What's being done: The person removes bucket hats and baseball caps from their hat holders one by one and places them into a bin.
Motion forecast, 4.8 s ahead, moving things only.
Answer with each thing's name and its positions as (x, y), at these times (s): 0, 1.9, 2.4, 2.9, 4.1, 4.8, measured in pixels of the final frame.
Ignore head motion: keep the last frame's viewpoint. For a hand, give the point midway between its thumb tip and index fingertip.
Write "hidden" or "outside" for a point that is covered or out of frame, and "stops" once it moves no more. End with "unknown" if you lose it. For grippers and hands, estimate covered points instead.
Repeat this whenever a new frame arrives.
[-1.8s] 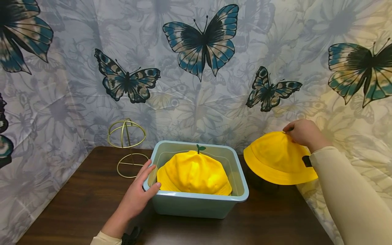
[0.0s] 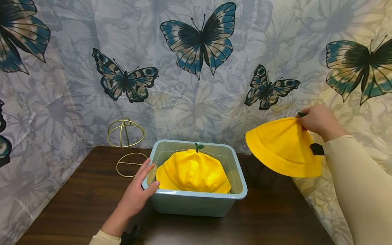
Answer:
yellow bucket hat: (284, 147) (284, 118) (302, 111) (323, 102) (199, 132) (196, 151)
right hand: (304, 122) (307, 86) unknown

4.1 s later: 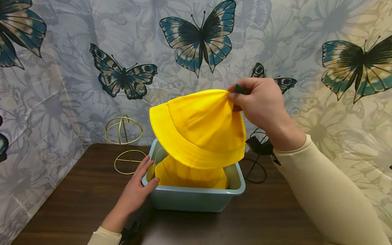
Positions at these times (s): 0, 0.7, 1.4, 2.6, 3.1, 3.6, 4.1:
yellow bucket hat: (200, 129) (196, 148) (193, 162) (192, 163) (191, 164) (191, 165) hidden
right hand: (234, 95) (218, 120) (206, 138) (199, 141) (197, 144) (200, 147) unknown

